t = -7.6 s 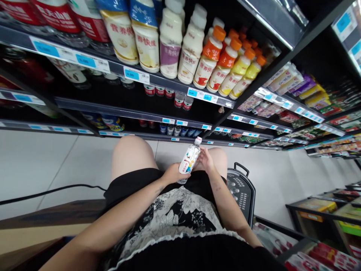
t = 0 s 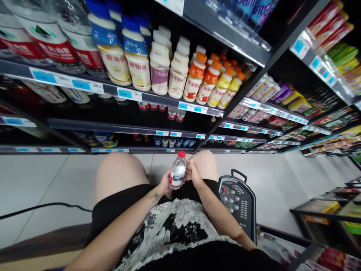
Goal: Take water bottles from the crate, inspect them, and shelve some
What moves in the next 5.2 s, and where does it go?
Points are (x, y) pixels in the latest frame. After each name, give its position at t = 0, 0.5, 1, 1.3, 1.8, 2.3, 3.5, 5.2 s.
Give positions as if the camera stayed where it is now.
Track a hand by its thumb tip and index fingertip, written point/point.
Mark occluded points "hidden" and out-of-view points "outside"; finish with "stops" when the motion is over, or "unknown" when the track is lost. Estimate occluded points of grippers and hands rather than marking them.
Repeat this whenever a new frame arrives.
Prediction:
small red-capped water bottle: (178, 171) (180, 170) (183, 171) (190, 174) (195, 180) (188, 170) (180, 174) (180, 175)
right hand: (190, 159)/(181, 164) (177, 173)/(177, 169) (181, 170)/(181, 167) (201, 159)/(188, 166) (205, 159)/(188, 169) (205, 158)/(188, 163) (173, 178)/(180, 167) (187, 168)/(182, 165)

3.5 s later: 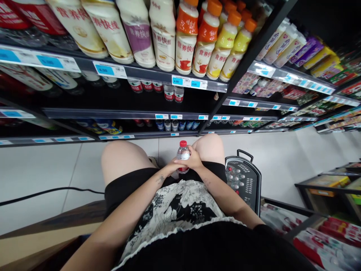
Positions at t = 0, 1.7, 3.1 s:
small red-capped water bottle: (183, 157) (183, 158) (192, 159)
left hand: (187, 167)/(188, 158) (184, 159)/(188, 161) (192, 168)/(188, 155)
right hand: (176, 161)/(182, 150) (188, 151)/(184, 148) (206, 139)/(193, 149)

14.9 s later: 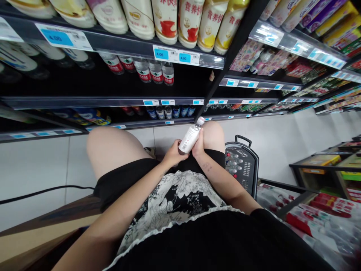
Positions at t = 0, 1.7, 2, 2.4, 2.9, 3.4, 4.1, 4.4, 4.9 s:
clear water bottle with white label: (191, 137) (187, 145) stops
left hand: (190, 156)/(185, 144) (186, 153)/(195, 163) (180, 145)/(192, 162) (175, 142)/(192, 161) stops

